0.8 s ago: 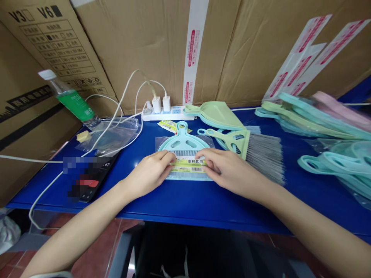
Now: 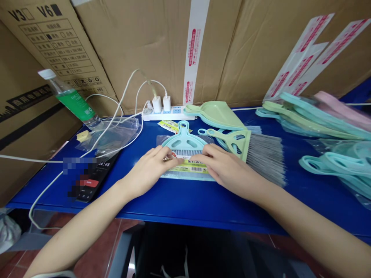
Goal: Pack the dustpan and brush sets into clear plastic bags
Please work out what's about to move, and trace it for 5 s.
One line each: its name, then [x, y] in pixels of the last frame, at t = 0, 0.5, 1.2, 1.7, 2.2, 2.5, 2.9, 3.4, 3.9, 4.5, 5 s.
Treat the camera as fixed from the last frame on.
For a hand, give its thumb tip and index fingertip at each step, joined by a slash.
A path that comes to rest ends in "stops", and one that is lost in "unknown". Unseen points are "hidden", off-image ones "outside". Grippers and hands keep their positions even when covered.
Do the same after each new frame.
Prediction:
left hand: [162, 161]/[177, 163] [167, 165]/[184, 166] [175, 170]/[184, 166] [172, 168]/[184, 167] [167, 164]/[180, 165] [157, 160]/[173, 165] [146, 157]/[165, 165] [142, 156]/[160, 165] [171, 162]/[160, 164] [170, 164]/[185, 164] [167, 163]/[178, 166]
right hand: [210, 161]/[190, 163] [204, 164]/[189, 170] [204, 166]/[190, 171] [204, 167]/[188, 170] [206, 163]/[192, 170] [216, 160]/[198, 170] [226, 157]/[210, 171] [225, 159]/[214, 168] [209, 162]/[213, 169] [207, 162]/[192, 169] [209, 162]/[200, 170]

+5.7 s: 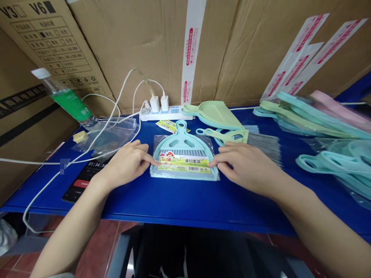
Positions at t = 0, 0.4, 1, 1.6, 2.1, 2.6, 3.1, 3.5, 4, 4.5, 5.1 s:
left hand: [148, 158]/[158, 165] [153, 160]/[156, 166] [162, 160]/[166, 164] [156, 160]/[169, 161] [148, 154]/[162, 157] [150, 158]/[166, 159] [150, 159]/[166, 159] [146, 160]/[157, 164] [146, 161]/[157, 165] [150, 158]/[158, 164] [152, 151]/[154, 150]
right hand: [219, 158]/[212, 169] [217, 159]/[212, 169] [211, 158]/[203, 167] [212, 159]/[202, 167] [220, 153]/[213, 164] [218, 155]/[213, 170] [218, 158]/[214, 172] [215, 158]/[214, 170] [217, 160]/[216, 173] [217, 158]/[210, 170] [216, 148]/[209, 146]

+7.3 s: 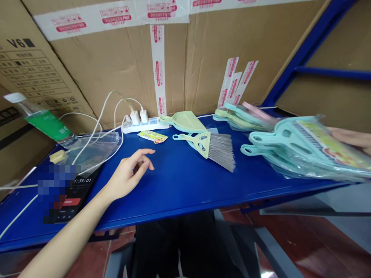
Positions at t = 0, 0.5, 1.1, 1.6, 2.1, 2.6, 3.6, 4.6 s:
light green dustpan: [187, 121] [187, 121] [187, 121] [187, 121] [192, 121] [174, 123] [178, 176] [182, 176]
light green brush with gray bristles: [209, 145] [209, 145] [209, 145] [209, 142] [210, 146] [208, 148] [178, 168] [176, 172]
left hand: [149, 162]/[155, 154] [150, 162]/[155, 157] [153, 165]/[160, 163] [181, 143]/[186, 139] [188, 129]/[188, 132] [172, 135]/[166, 140] [140, 158]/[141, 161] [152, 166]/[153, 173]

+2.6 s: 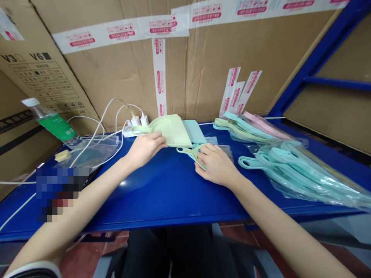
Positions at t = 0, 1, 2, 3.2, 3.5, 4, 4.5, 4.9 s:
light green dustpan: [171, 130] [168, 185] [171, 184] [172, 181] [172, 181] [172, 183] stops
light green brush with gray bristles: [203, 158] [172, 177] [170, 181] stops
left hand: [166, 143]/[162, 148] [133, 164]/[135, 166] [144, 172]/[146, 179] [147, 176]/[147, 185] [147, 177]/[149, 185] [149, 179]/[150, 186] [150, 176]/[146, 188] [150, 176]/[146, 188]
right hand: [195, 162]/[198, 166] [164, 181]/[169, 186] [163, 203]/[150, 175] [166, 200]/[150, 178] [166, 199]/[150, 178] [166, 198]/[149, 180] stops

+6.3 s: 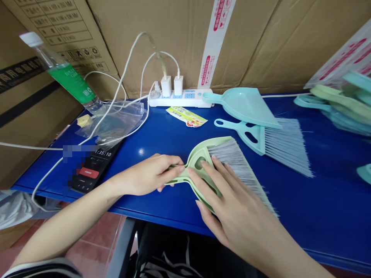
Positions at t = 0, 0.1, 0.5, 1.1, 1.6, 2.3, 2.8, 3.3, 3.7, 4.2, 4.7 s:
light green dustpan: [223, 176] [222, 176] [222, 174] [224, 175] [223, 175] [212, 194] [208, 186] stops
light green brush with gray bristles: [216, 171] [216, 171] [214, 170] [214, 170] [213, 171] [203, 185] [200, 180] stops
clear plastic bag: [118, 122] [118, 122] [118, 122] [118, 122] [118, 122] [118, 122] [112, 121] [121, 122] [137, 134] [123, 145] [132, 154]
left hand: [190, 168]/[176, 180] [189, 168]/[176, 181] [187, 170]/[176, 182] [190, 176]/[174, 184] [184, 174]/[175, 181] [166, 162]/[172, 171] [122, 137]/[127, 136] [122, 136]/[131, 135] [118, 160]/[134, 159] [80, 164]/[100, 168] [93, 183]/[123, 172]
right hand: [201, 196]/[186, 170] [200, 196]/[186, 171] [202, 196]/[185, 171] [204, 193]/[185, 169] [198, 200]/[185, 172] [220, 163]/[209, 147] [219, 187]/[210, 153] [245, 212]/[233, 182] [242, 211]/[230, 184] [225, 236]/[208, 214] [237, 234]/[211, 211]

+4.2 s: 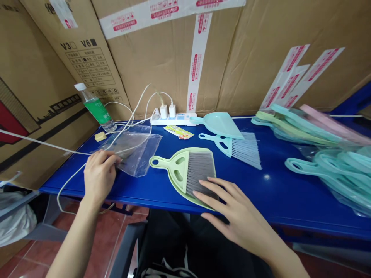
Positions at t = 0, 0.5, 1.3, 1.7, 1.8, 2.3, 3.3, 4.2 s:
light green dustpan: [194, 176] [194, 176] [195, 174] [206, 178] [209, 177] [212, 168] [213, 154] [210, 152]
light green brush with gray bristles: [188, 173] [188, 173] [190, 171] [197, 174] [200, 174] [203, 165] [204, 153] [202, 151]
clear plastic bag: [134, 152] [141, 158] [140, 153] [140, 153] [140, 153] [142, 155] [157, 154] [176, 148]
left hand: [109, 161]/[120, 166] [115, 176]/[134, 170] [170, 169]/[173, 163] [175, 173]/[178, 166] [172, 169]/[176, 161] [150, 157]/[152, 149] [162, 145]/[167, 131] [172, 142]/[166, 150]
right hand: [206, 209]/[194, 194] [211, 204]/[196, 193] [224, 187]/[220, 158] [211, 166]/[205, 147] [213, 166]/[207, 147] [216, 160]/[210, 146] [214, 147]/[207, 137] [213, 145]/[207, 137]

